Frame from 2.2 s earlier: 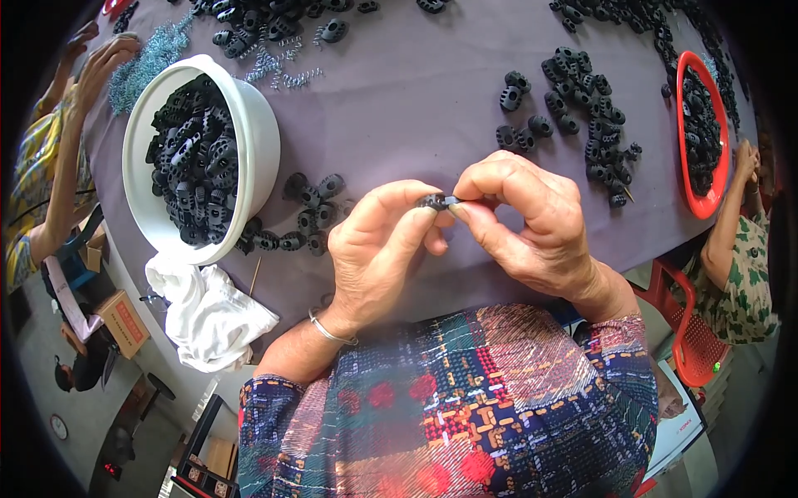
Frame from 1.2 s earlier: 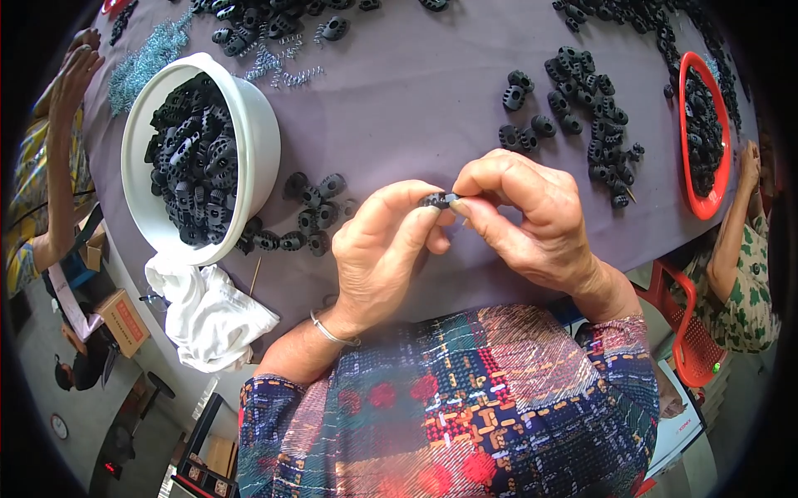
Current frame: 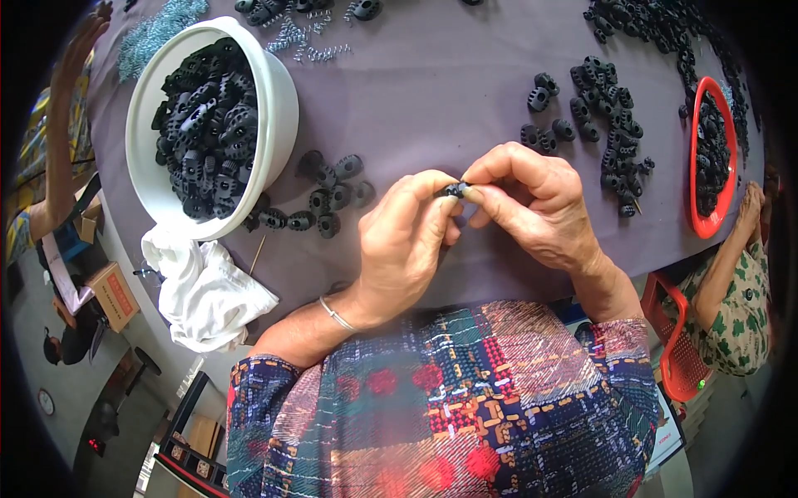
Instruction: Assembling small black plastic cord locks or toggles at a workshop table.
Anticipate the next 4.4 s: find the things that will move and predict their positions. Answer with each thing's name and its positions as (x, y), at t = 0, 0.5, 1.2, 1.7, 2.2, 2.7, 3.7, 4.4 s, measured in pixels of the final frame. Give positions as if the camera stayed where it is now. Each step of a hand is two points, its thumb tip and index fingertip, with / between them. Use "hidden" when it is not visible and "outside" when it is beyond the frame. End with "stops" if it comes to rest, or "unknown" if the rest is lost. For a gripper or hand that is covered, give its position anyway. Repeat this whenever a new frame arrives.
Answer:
left hand: (446, 198)/(451, 181) (454, 197)/(457, 180) (452, 197)/(459, 179) (451, 196)/(456, 180) (451, 200)/(459, 194) (450, 193)/(456, 185) (440, 190)/(466, 198) (440, 193)/(463, 201)
right hand: (473, 192)/(475, 184) (478, 187)/(478, 183) (482, 179)/(478, 171) (473, 183)/(476, 178) (484, 190)/(486, 191) (478, 183)/(478, 174) (467, 204)/(467, 175) (456, 210)/(472, 173)

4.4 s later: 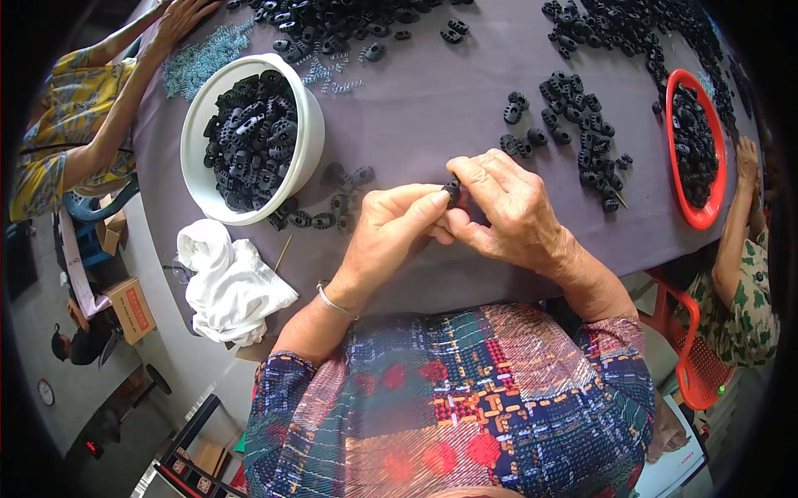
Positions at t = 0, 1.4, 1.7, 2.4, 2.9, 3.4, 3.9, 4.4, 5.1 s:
black cord lock body: (451, 193) (454, 207) (456, 200) (458, 174) hidden hidden hidden hidden hidden
left hand: (438, 195)/(459, 204) (439, 203)/(455, 217) (433, 196)/(455, 214) (490, 246)/(484, 235) (492, 234)/(496, 225) (480, 234)/(477, 225) (466, 231)/(469, 226) (457, 227)/(463, 223) (467, 235)/(470, 229)
right hand: (454, 212)/(463, 177) (455, 220)/(470, 200) (454, 214)/(473, 193) (462, 190)/(448, 163) (305, 114)/(274, 82) (468, 169)/(457, 161) (472, 147)/(475, 131) (479, 115)/(492, 83) (458, 176)/(454, 164)

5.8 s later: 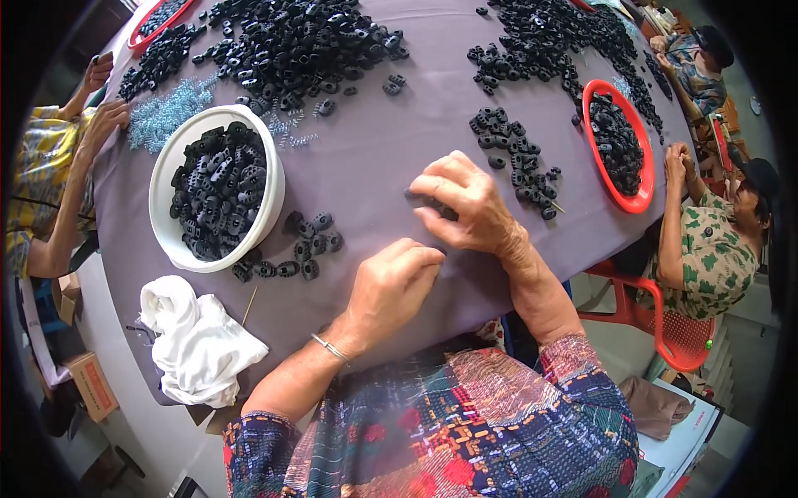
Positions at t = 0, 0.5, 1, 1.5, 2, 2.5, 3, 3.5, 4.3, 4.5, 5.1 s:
handful of black cord lock pieces: (304, 247) (304, 247) (304, 247) (304, 247) (304, 247) (304, 247) (304, 247) (298, 261) (317, 255) (378, 209) (444, 176)
left hand: (431, 268)/(434, 258) (436, 283)/(437, 267) (436, 283)/(440, 271) (459, 300)/(455, 289) (465, 284)/(473, 258) (469, 282)/(481, 260) (464, 281)/(470, 267) (464, 300)/(458, 297) (474, 320)/(463, 316) stops
right hand: (429, 201)/(422, 184) (450, 186)/(450, 178) (456, 171)/(449, 158) (423, 208)/(414, 190) (370, 255)/(345, 246) (292, 292)/(269, 277) (356, 253)/(306, 223) (321, 273)/(291, 243) (331, 249)/(313, 236) (387, 207)/(374, 192) (445, 171)/(437, 155)

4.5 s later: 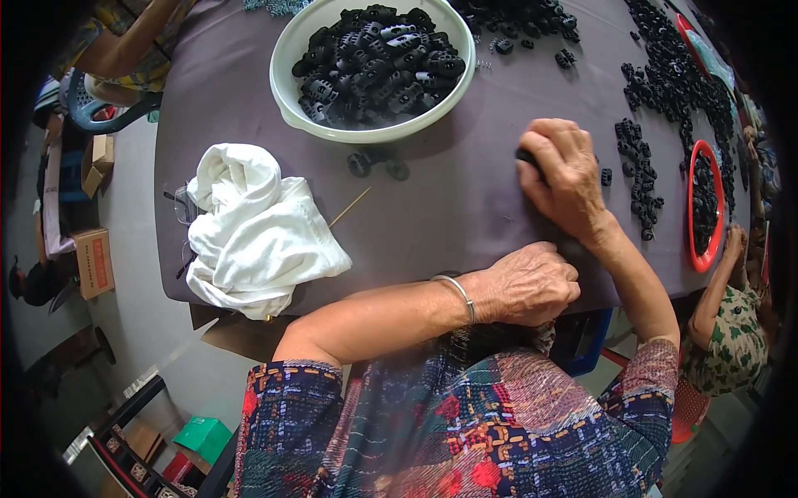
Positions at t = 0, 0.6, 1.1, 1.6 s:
handful of black cord lock pieces: (531, 162) (588, 161) (613, 175) (613, 175)
black oval cord lock shell: hidden hidden (505, 180) (531, 175)
right hand: (526, 165)/(526, 145) (583, 157)/(585, 139) (511, 186)/(509, 167) (524, 188)/(543, 148)

